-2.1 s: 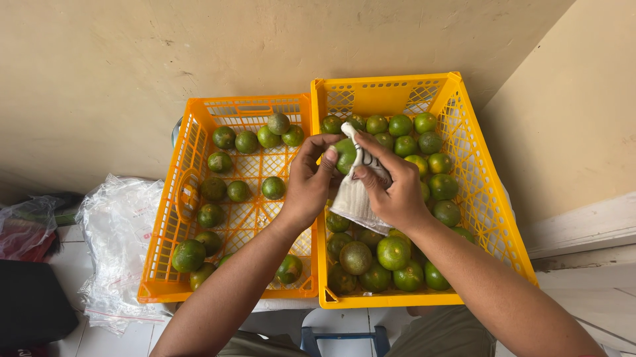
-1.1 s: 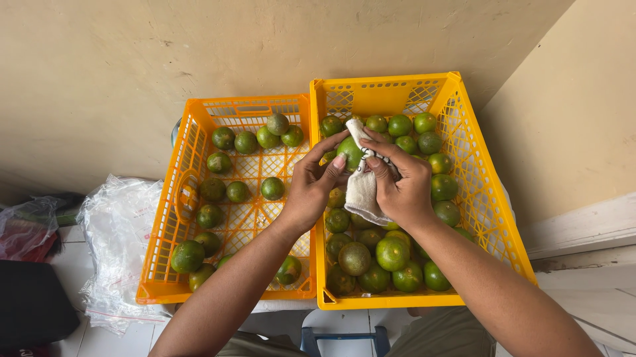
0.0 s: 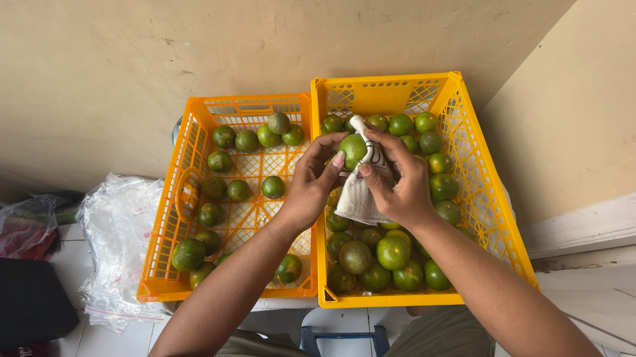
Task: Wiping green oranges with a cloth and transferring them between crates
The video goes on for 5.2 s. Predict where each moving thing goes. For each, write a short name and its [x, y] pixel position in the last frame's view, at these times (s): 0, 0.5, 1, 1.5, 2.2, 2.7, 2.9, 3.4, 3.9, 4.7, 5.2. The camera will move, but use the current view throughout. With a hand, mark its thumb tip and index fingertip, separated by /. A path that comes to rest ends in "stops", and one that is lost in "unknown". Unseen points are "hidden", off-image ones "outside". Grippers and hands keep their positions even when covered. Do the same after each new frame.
left hand: [341, 156]/[347, 133] [342, 155]/[347, 132] [340, 154]/[341, 131] [342, 158]/[340, 140] [355, 165]/[349, 140] [346, 158]/[346, 137] [344, 156]/[342, 134] [344, 156]/[346, 127] [348, 163]/[340, 132] [345, 154]/[345, 128] [346, 161]/[346, 136]
right hand: [362, 164]/[364, 138] [353, 166]/[362, 135] [353, 170]/[360, 138] [363, 171]/[353, 138] [377, 157]/[359, 133] [364, 163]/[357, 132] [368, 161]/[362, 126] [367, 163]/[361, 128] [367, 163]/[362, 127] [360, 165]/[357, 126] [365, 163]/[357, 127]

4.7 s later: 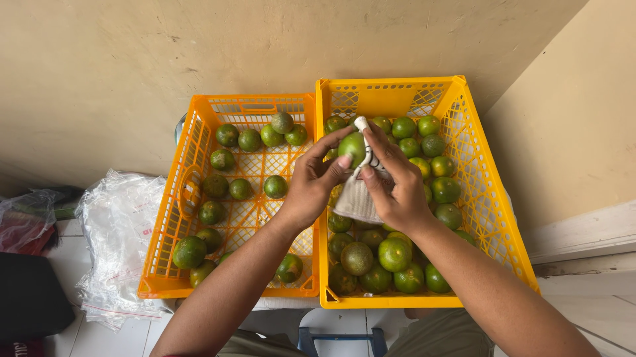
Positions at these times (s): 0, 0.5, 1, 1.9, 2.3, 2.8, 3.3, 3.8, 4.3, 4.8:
left hand: [349, 155]/[350, 128] [350, 162]/[351, 137] [346, 154]/[352, 136] [349, 158]/[347, 128] [344, 154]/[349, 129] [349, 157]/[354, 131] [349, 157]/[356, 136] [347, 159]/[348, 134] [353, 164]/[353, 143] [347, 159]/[349, 137]
right hand: [365, 166]/[363, 127] [370, 163]/[363, 127] [351, 178]/[347, 148] [368, 162]/[370, 128] [380, 156]/[373, 129] [381, 155]/[370, 131] [382, 154]/[369, 132] [378, 154]/[369, 133] [372, 160]/[367, 136] [366, 163]/[360, 136]

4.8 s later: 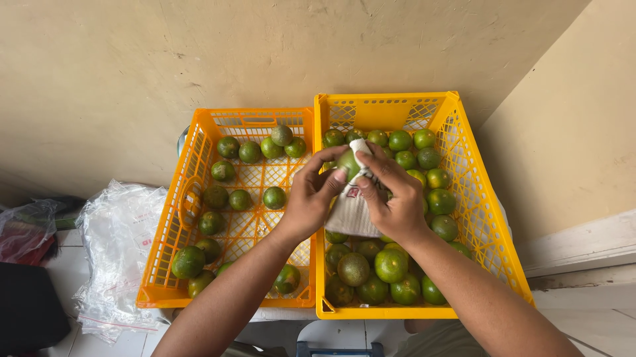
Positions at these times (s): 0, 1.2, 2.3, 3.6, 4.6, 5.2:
left hand: [344, 170]/[346, 149] [348, 172]/[341, 142] [335, 158]/[352, 161] [353, 177]/[347, 149] [347, 172]/[348, 141] [346, 169]/[350, 151]
right hand: [361, 174]/[356, 148] [378, 167]/[362, 141] [371, 166]/[361, 144] [371, 173]/[354, 147] [366, 171]/[359, 142] [373, 167]/[364, 141]

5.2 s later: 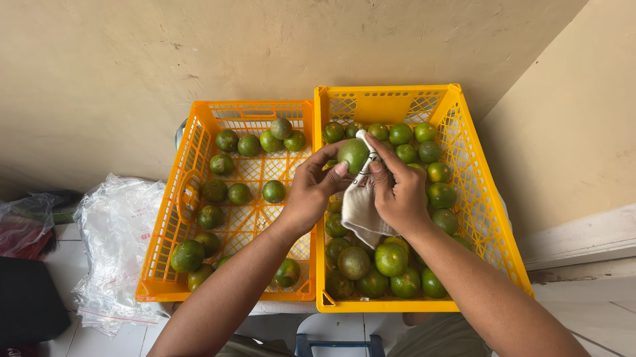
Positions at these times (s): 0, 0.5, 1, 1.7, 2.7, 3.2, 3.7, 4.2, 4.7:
left hand: [347, 162]/[350, 144] [339, 156]/[349, 156] [345, 161]/[355, 149] [349, 166]/[352, 143] [340, 160]/[343, 144] [332, 155]/[340, 143] [333, 155]/[342, 139] [332, 157]/[340, 141] [345, 166]/[349, 141]
right hand: [375, 160]/[365, 134] [376, 159]/[364, 141] [380, 154]/[364, 142] [366, 165]/[356, 139] [354, 175]/[349, 141] [359, 174]/[349, 138] [357, 173]/[355, 137] [353, 174]/[356, 137] [372, 174]/[365, 140]

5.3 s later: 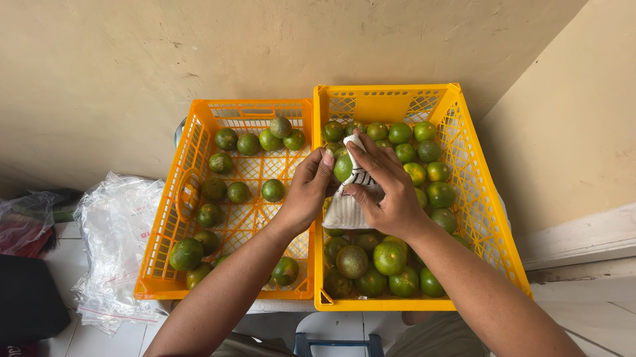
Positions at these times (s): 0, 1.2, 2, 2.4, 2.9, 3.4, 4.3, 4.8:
left hand: [329, 153]/[340, 171] [344, 162]/[343, 137] [346, 171]/[352, 141] [344, 161]/[348, 137] [351, 171]/[348, 137] [335, 162]/[348, 134] [334, 158]/[341, 140] [342, 161]/[344, 139]
right hand: [346, 185]/[347, 142] [354, 171]/[354, 133] [366, 168]/[363, 131] [353, 177]/[355, 134] [357, 174]/[359, 132] [359, 174]/[356, 136] [348, 180]/[351, 139] [353, 178]/[350, 136]

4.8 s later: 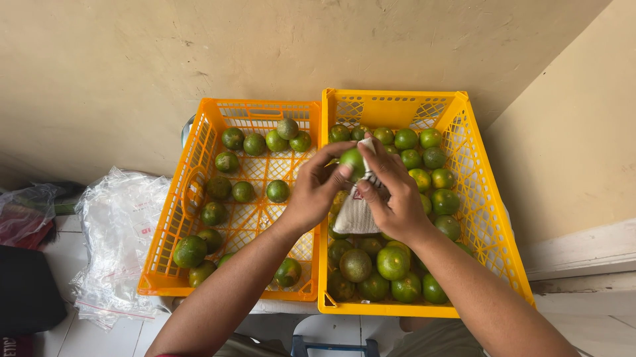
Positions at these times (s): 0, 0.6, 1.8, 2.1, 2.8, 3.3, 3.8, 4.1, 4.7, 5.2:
left hand: [350, 164]/[352, 142] [358, 171]/[362, 142] [348, 164]/[343, 138] [356, 173]/[361, 143] [335, 155]/[346, 149] [349, 159]/[350, 137] [354, 172]/[341, 133] [357, 174]/[351, 142] [341, 159]/[347, 139] [345, 162]/[351, 143]
right hand: [361, 181]/[360, 140] [369, 178]/[371, 137] [363, 177]/[363, 141] [377, 168]/[368, 137] [359, 178]/[354, 146] [366, 176]/[367, 141] [360, 178]/[361, 141] [367, 174]/[371, 139] stops

